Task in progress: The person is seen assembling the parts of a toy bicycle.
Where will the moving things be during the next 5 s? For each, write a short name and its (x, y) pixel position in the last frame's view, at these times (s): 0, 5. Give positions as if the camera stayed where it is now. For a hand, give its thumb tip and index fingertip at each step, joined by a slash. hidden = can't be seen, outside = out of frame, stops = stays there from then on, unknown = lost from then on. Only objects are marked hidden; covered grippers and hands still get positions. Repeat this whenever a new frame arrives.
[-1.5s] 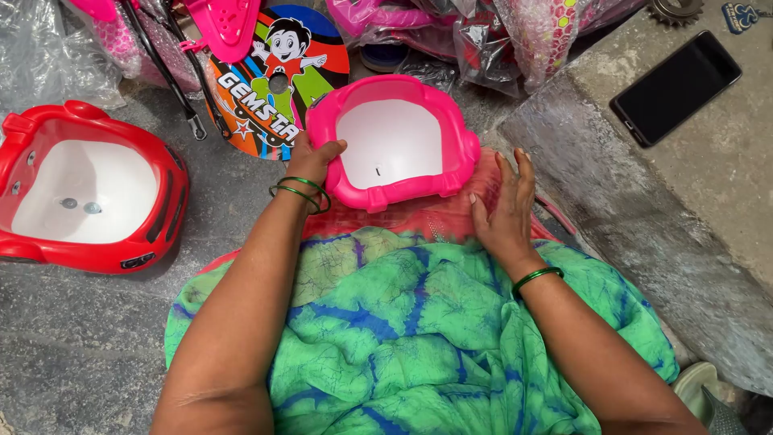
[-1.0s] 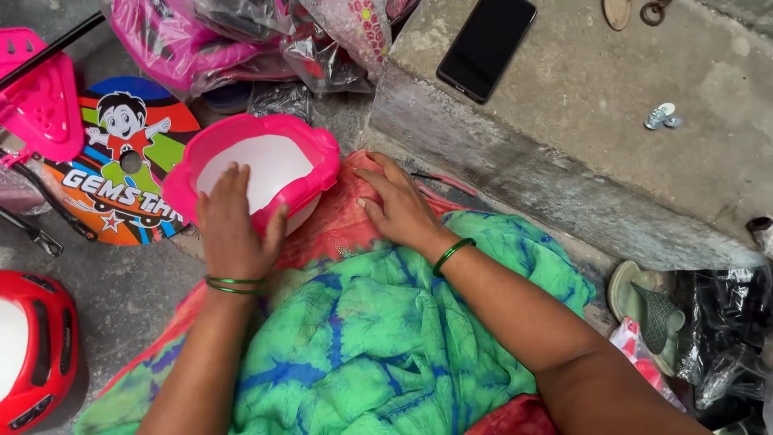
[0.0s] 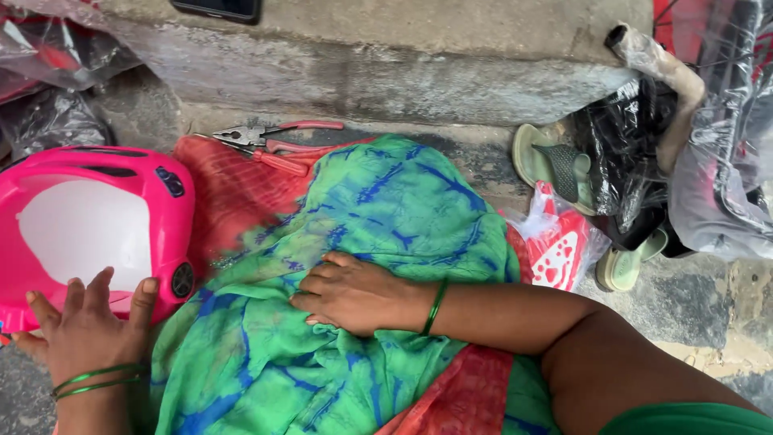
pink and white toy basket: (91, 236) (49, 351)
left hand: (153, 286)/(104, 272) (69, 424)/(51, 411)
right hand: (313, 328)/(298, 303) (404, 252)/(395, 194)

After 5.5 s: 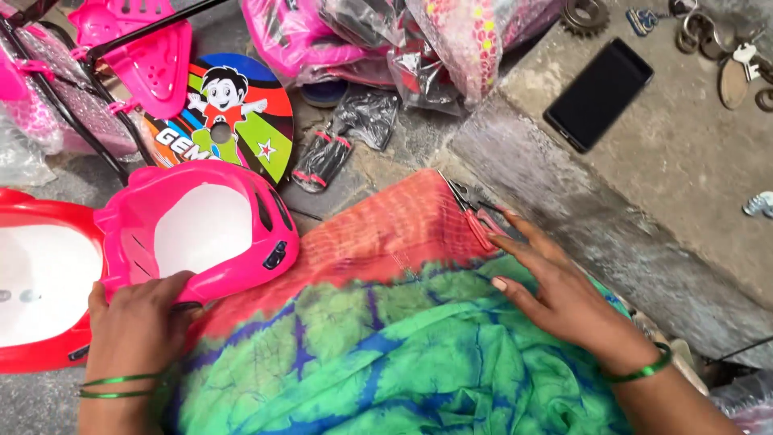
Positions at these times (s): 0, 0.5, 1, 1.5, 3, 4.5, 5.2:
pink and white toy basket: (199, 232) (186, 245) (172, 261) (170, 221) (162, 274) stops
large clear plastic bag: hidden hidden hidden hidden (409, 240) (378, 220) (380, 266)
left hand: (196, 311)/(187, 277) (185, 321)/(174, 285) (182, 329)/(167, 313) (191, 291)/(173, 266) (349, 250)/(338, 223) (380, 234)/(361, 219) (379, 246)/(374, 230)
right hand: (498, 283)/(493, 233) (345, 77)/(354, 58) (357, 5)/(366, 12) (394, 46)/(397, 51) (439, 197)/(429, 196) (396, 224)/(402, 223) (394, 242)/(400, 230)

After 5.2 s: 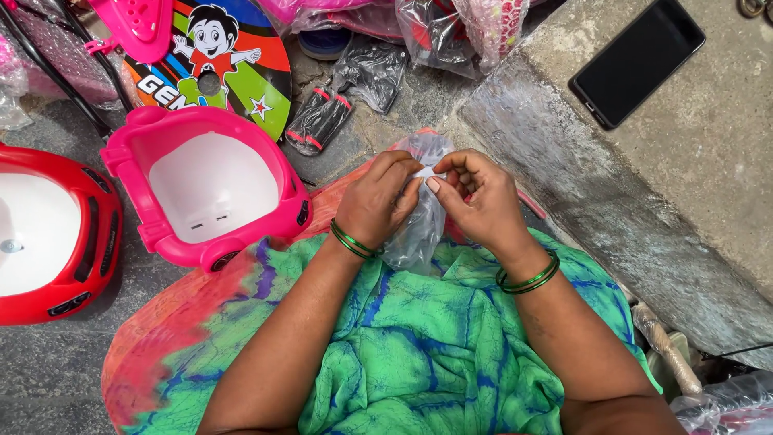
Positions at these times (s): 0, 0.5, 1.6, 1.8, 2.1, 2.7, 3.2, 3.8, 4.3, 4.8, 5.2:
large clear plastic bag: (418, 205) (424, 209) (408, 168) (427, 161) (419, 156) (369, 120) (378, 116) (372, 115) (366, 162) (374, 183) (386, 178)
left hand: (419, 184)/(416, 167) (412, 179)/(411, 168) (340, 140)/(340, 135) (356, 150)/(357, 141) (379, 156)/(364, 149) (341, 144)/(326, 103) (341, 119)/(320, 94) (342, 135)/(349, 92) (354, 200)/(334, 177) (322, 192)/(326, 183) (343, 195)/(328, 145)
right hand: (434, 183)/(441, 171) (453, 172)/(445, 167) (466, 168)/(474, 162) (487, 150)/(493, 143) (477, 138)/(487, 114) (419, 163)/(405, 155) (493, 136)/(491, 123) (431, 159)/(433, 125) (393, 200)/(381, 188) (404, 220)/(379, 209) (401, 232)/(413, 145)

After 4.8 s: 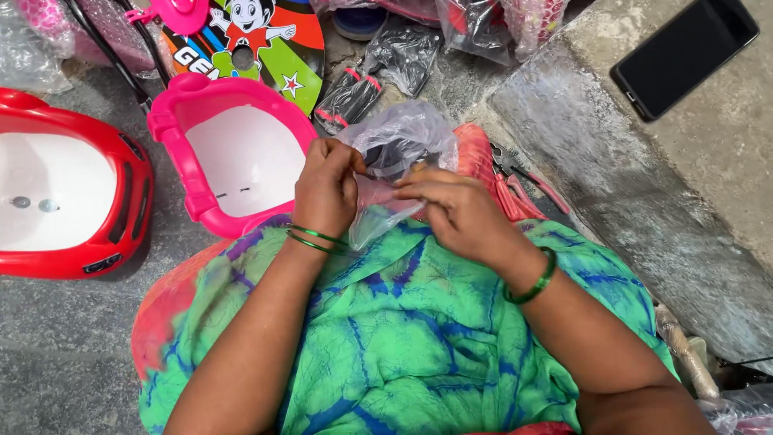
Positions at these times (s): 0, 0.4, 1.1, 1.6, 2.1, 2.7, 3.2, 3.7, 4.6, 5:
large clear plastic bag: (399, 163) (410, 159) (415, 160) (408, 179) (417, 174) (396, 173) (397, 169) (421, 158) (402, 172) (395, 184)
packet of black parts with orange reflector: hidden hidden hidden (415, 226) (460, 179) (429, 158) (542, 79) (449, 23) (407, 95) (407, 95)
packet of flat black brackets: hidden hidden hidden hidden hidden hidden hidden hidden (441, 158) (479, 121)
left hand: (344, 170)/(349, 161) (365, 174)/(355, 121) (373, 213)/(394, 143) (372, 203)/(386, 135) (365, 196)/(376, 129) (378, 205)/(384, 147) (370, 221)/(403, 179) (362, 204)/(376, 134) (360, 211)/(367, 131) (369, 221)/(368, 134)
right hand: (428, 204)/(403, 191) (421, 217)/(441, 127) (451, 154)/(445, 137) (432, 202)/(423, 193) (482, 135)/(458, 129) (497, 127)/(469, 116) (617, 80)/(601, 59) (553, 19)/outside (473, 142)/(469, 135) (536, 103)/(509, 89)

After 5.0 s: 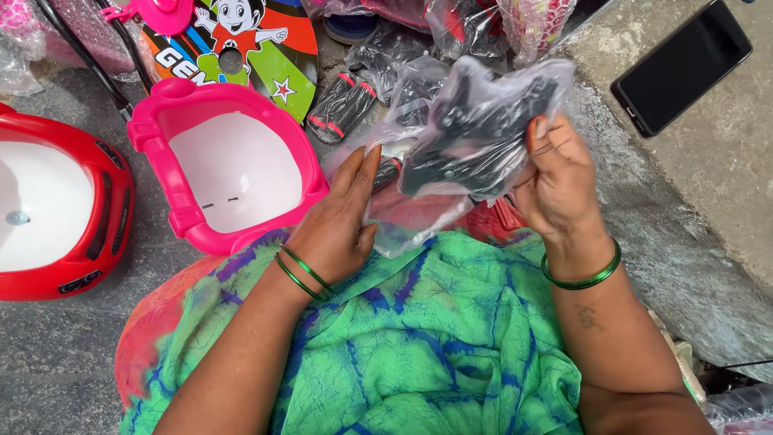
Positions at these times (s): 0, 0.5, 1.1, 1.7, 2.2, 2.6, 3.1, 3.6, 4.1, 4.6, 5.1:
large clear plastic bag: (399, 193) (428, 182) (409, 180) (406, 186) (422, 185) (417, 181) (396, 179) (397, 188) (410, 184) (399, 186) (405, 190)
packet of flat black brackets: (483, 130) (511, 18) (433, 43) stops
packet of black and red handle grips: (384, 175) (384, 175) (418, 185) (446, 194) (546, 27) (464, 102) stops
small packet of metal hardware: hidden hidden hidden hidden hidden hidden hidden hidden (582, 156) (514, 180) (524, 167)
left hand: (371, 230)/(372, 142) (372, 239)/(379, 150) (359, 228)/(379, 153) (371, 210)/(371, 148) (377, 237)/(384, 151) (376, 228)/(384, 147) (370, 227)/(382, 148) (374, 223)/(380, 145) (377, 213)/(364, 132) (376, 212)/(367, 129) (409, 238)/(415, 157)
right hand: (544, 115)/(516, 100) (573, 6)/outside (377, 196)/(375, 184) (455, 225)/(453, 195) (590, 79)/(570, 34) (421, 206)/(408, 183) (393, 162)/(393, 155) (443, 167)/(447, 154) (632, 142)/(645, 127) (529, 164)/(532, 152) (418, 180)/(401, 171)

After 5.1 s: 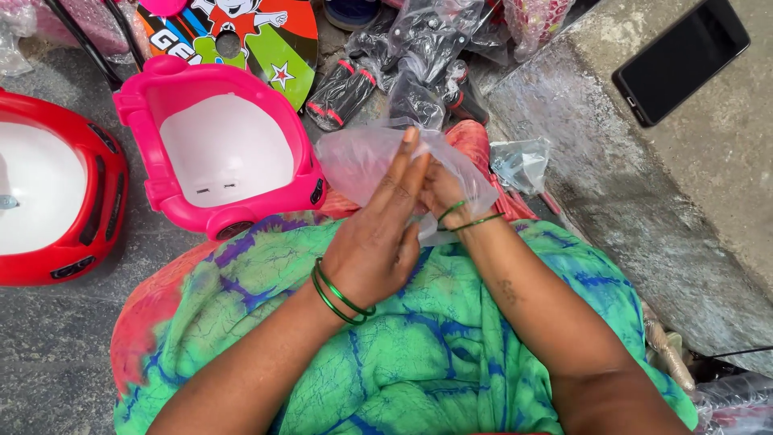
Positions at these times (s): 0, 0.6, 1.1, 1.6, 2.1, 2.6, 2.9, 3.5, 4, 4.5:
large clear plastic bag: (405, 179) (455, 251) (467, 256) (464, 271) (468, 260) (490, 249) (510, 237) (383, 149) (324, 125) (368, 130)
silver bolts and washers: hidden (419, 142) (407, 164) (422, 189) (414, 198) (445, 169) (488, 153) (462, 180) (482, 191) (528, 181)
left hand: (408, 228)/(415, 145) (515, 392)/(572, 362) (400, 169)/(383, 131) (420, 180)/(418, 140) (381, 157)/(377, 121) (442, 268)/(388, 152) (451, 258)/(397, 156) (279, 119)/(286, 131) (225, 127)/(217, 100) (272, 127)/(282, 108)
right hand: (417, 172)/(400, 163) (450, 142)/(425, 126) (451, 155)/(412, 147) (441, 173)/(416, 165) (432, 176)/(408, 166) (479, 150)/(451, 123) (535, 135)/(498, 100) (493, 159)/(461, 134) (510, 161)/(478, 139) (526, 155)/(520, 133)

